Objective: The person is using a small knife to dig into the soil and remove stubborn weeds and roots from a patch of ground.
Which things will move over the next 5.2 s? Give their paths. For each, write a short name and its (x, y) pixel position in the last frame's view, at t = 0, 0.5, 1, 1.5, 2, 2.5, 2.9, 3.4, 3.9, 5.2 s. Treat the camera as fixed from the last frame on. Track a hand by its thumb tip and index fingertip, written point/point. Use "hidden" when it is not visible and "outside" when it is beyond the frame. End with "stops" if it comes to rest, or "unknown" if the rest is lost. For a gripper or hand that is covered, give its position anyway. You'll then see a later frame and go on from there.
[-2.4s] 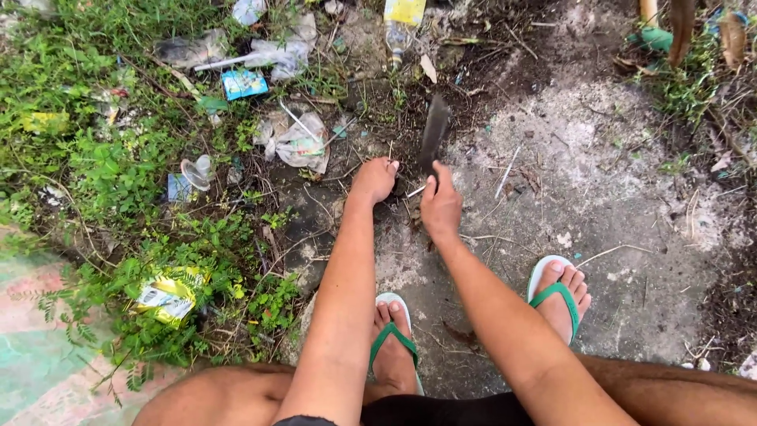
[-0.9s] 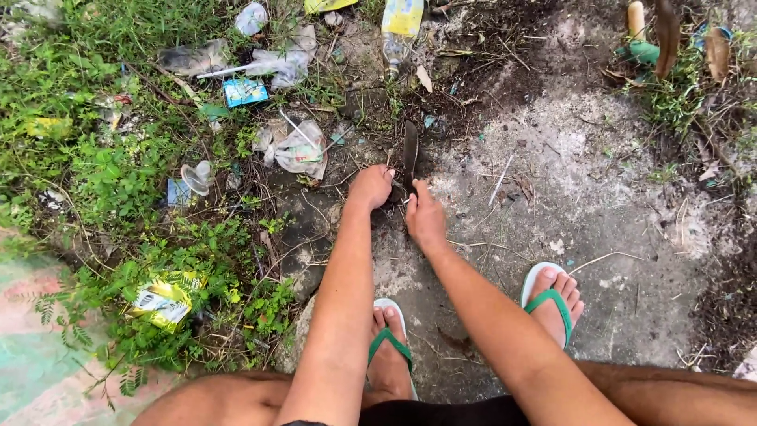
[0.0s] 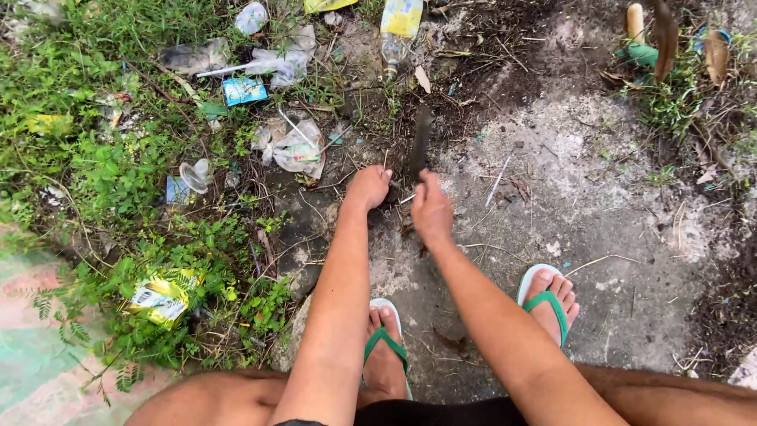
small curved knife: (420, 147) (406, 162) (408, 164) (408, 168) (407, 163) (406, 163) (407, 164) (406, 162) (404, 161) (410, 168)
right hand: (419, 190)/(416, 176) (409, 198)/(407, 184) (408, 202)/(407, 187) (411, 205)/(409, 191) (411, 202)/(410, 187) (413, 199)/(411, 186) (407, 202)/(408, 187) (408, 198)/(408, 184) (407, 202)/(406, 187) (415, 206)/(413, 194)

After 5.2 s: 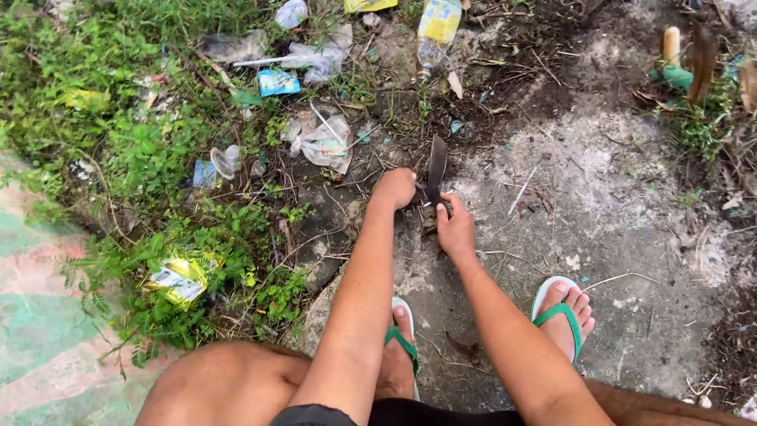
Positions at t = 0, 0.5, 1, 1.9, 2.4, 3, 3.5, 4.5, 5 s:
small curved knife: (436, 170) (443, 180) (442, 162) (455, 147) (444, 145) (427, 154) (426, 155) (439, 148) (450, 134)
left hand: (413, 180)/(415, 183) (426, 167)/(408, 165) (421, 176)/(417, 188) (417, 176)/(413, 185) stops
right hand: (439, 208)/(437, 196) (440, 218)/(441, 203) (439, 202)/(439, 188) (447, 192)/(447, 176) (439, 188)/(439, 173) (428, 193)/(427, 182) (431, 192)/(431, 181) (438, 191)/(438, 176) (444, 184)/(444, 170)

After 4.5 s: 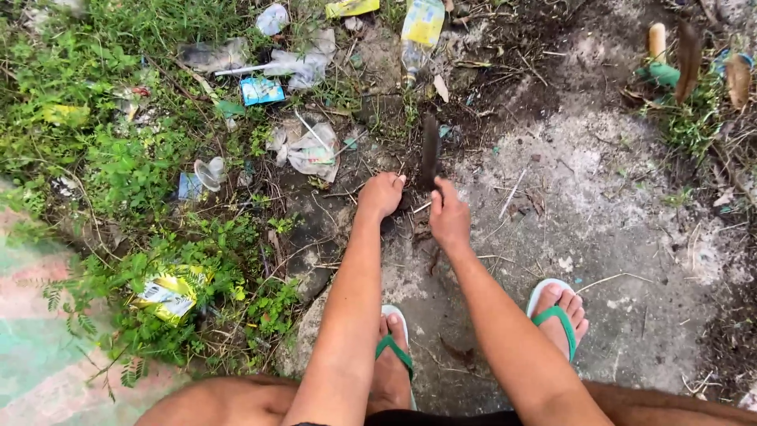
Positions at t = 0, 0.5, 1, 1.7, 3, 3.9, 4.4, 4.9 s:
small curved knife: (429, 154) (440, 140) (430, 150) (421, 177) stops
right hand: (430, 197)/(429, 182) (435, 190)/(434, 176) (430, 195)/(429, 182) (424, 211)/(423, 201) (417, 208)/(418, 199) (418, 211)/(419, 202) stops

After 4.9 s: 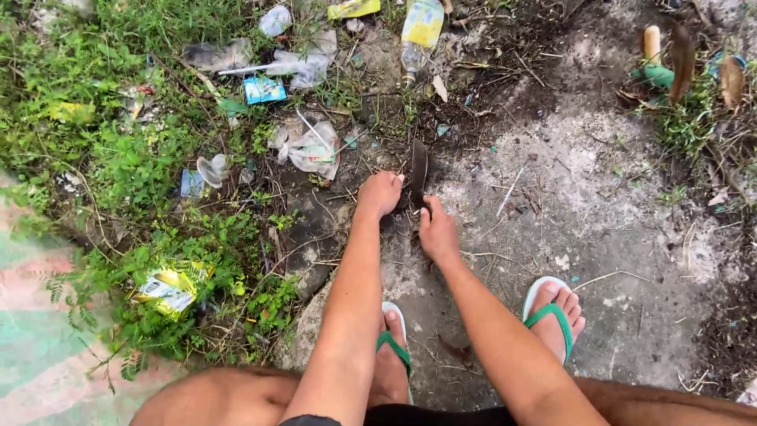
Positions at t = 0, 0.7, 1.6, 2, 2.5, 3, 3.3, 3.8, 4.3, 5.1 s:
small curved knife: (419, 175) (450, 143) (602, 67) (504, 154) (602, 118) (468, 146) (593, 122) (541, 138) (547, 141) (522, 151)
clump of weed roots: (402, 198) (338, 176) hidden hidden hidden hidden hidden hidden hidden hidden
left hand: (401, 182)/(398, 192) (337, 167)/(342, 172) (528, 101)/(485, 93) (452, 134)/(446, 134) (420, 157)/(423, 154) (424, 160)/(428, 159) (406, 158)/(411, 155) (471, 148)/(479, 137) (487, 133)/(485, 130) (482, 130)/(479, 119)
right hand: (420, 213)/(419, 200) (441, 183)/(442, 167) (640, 105)/(641, 100) (528, 187)/(520, 174) (592, 162)/(589, 149) (484, 179)/(476, 168) (580, 159)/(579, 146) (547, 174)/(540, 161) (560, 181)/(550, 166) (535, 189)/(529, 175)

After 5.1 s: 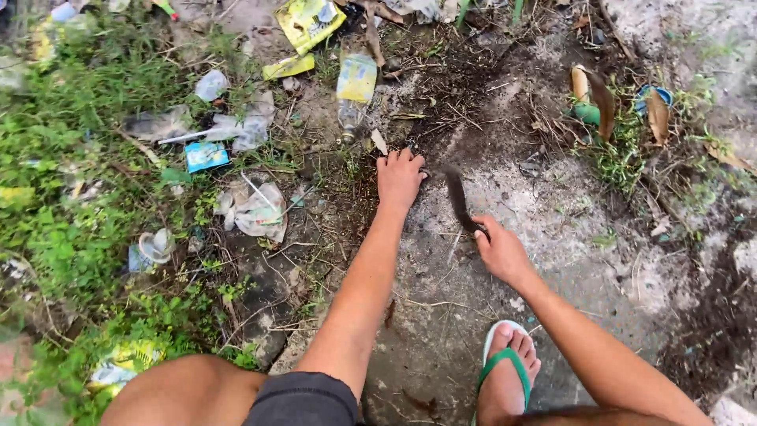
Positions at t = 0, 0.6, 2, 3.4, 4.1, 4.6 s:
small curved knife: (458, 200) (428, 200) (468, 137) (531, 119) (583, 145) (516, 131)
left hand: (423, 176)/(418, 167) (384, 186)/(383, 187) (428, 192)/(426, 179) (411, 95)/(408, 89) (491, 42)/(494, 50) (478, 91)/(474, 92)
right hand: (473, 239)/(468, 222) (443, 234)/(438, 219) (471, 182)/(467, 164) (527, 163)/(524, 148) (615, 185)/(614, 182) (508, 169)/(508, 156)

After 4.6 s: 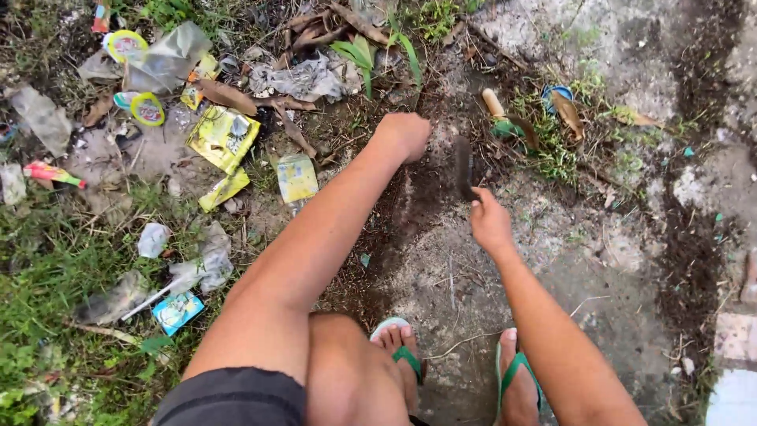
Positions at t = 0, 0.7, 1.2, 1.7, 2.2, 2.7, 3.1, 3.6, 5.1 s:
small curved knife: (464, 169) (475, 175) (419, 134) (463, 153) (433, 174) (412, 180) (414, 162) (412, 156) (418, 191)
left hand: (417, 149)/(412, 150) (410, 141)/(408, 141) (370, 173)/(370, 172) (387, 161)/(395, 150) (384, 159)/(387, 164) (379, 164)/(381, 170) (382, 167)/(383, 176) (386, 166)/(386, 176) (384, 174)/(382, 178)
right hand: (472, 206)/(466, 192) (477, 212)/(477, 198) (428, 169)/(425, 153) (461, 194)/(460, 178) (442, 213)/(437, 196) (424, 216)/(418, 199) (420, 208)/(417, 189) (411, 203)/(411, 183) (441, 220)/(426, 213)

